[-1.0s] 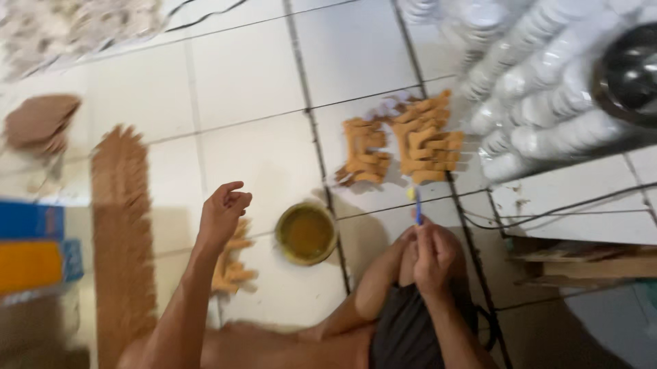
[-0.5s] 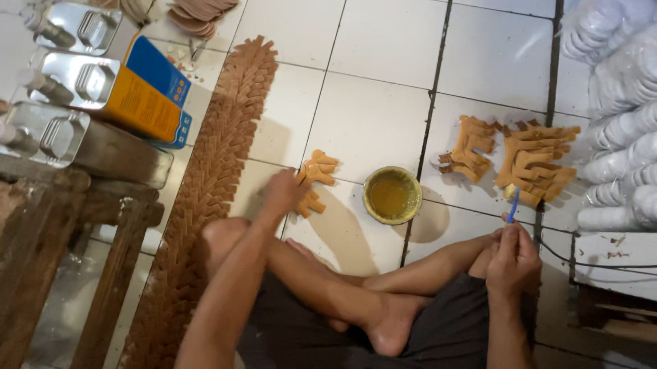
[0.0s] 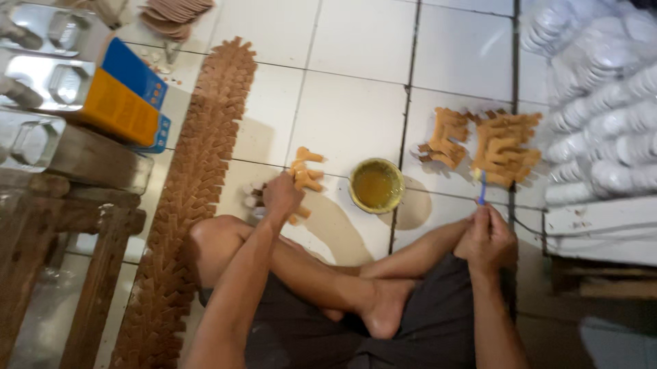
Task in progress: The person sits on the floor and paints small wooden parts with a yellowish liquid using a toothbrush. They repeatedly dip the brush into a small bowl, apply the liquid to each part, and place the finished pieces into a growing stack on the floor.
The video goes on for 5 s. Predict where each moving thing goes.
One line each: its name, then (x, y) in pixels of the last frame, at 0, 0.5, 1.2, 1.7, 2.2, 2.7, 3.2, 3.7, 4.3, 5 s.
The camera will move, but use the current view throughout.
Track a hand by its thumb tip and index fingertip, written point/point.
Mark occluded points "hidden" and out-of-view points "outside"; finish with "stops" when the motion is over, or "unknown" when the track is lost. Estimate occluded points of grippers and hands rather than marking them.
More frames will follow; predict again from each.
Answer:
blue and yellow toothbrush: (483, 192) (445, 207) (405, 215) (393, 203) (395, 214) (407, 217) (393, 234) (389, 201) (476, 201) (396, 237)
pair of tan branched cutout pieces: (301, 179) (297, 178) (332, 204) (332, 211) (338, 222) (343, 226) (335, 221) (303, 233) (322, 276) (351, 292)
left hand: (300, 187)/(293, 181) (302, 179)/(304, 176) (293, 197)/(311, 188) (285, 200)/(322, 185) (325, 211)/(337, 197) (320, 218)/(337, 211) (313, 209)/(323, 203) (294, 221)/(299, 217) (322, 243)/(319, 228) (356, 260)/(360, 232)
right hand: (484, 210)/(479, 203) (446, 226)/(436, 220) (387, 229)/(379, 232) (382, 223)/(381, 230) (380, 230)/(379, 235) (382, 231)/(383, 231) (376, 248)/(375, 249) (396, 209)/(394, 199) (489, 222)/(488, 209) (418, 252)/(413, 237)

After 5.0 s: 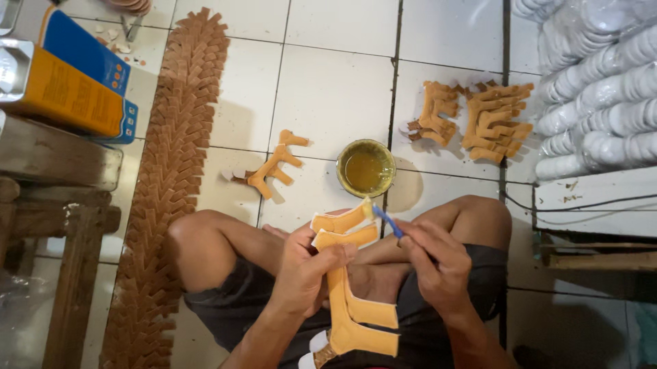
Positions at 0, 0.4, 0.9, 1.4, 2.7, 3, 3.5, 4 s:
blue and yellow toothbrush: (388, 220) (412, 192) (400, 222) (408, 196) (416, 217) (448, 209) (413, 210) (410, 220)
pair of tan branched cutout pieces: (342, 282) (340, 274) (346, 266) (346, 264) (338, 221) (346, 212) (339, 216) (337, 222)
left hand: (347, 248)/(350, 218) (342, 247)/(344, 217) (347, 234)/(345, 198) (346, 231)/(343, 203) (345, 231)/(365, 218) (320, 208)/(340, 201) (354, 233)/(359, 209) (365, 239)/(372, 225)
right hand: (412, 236)/(406, 220) (426, 215)/(426, 197) (409, 239)/(403, 222) (425, 221)/(424, 204) (395, 230)/(390, 226) (424, 227)/(414, 228) (394, 228)/(391, 228) (386, 234)/(387, 232)

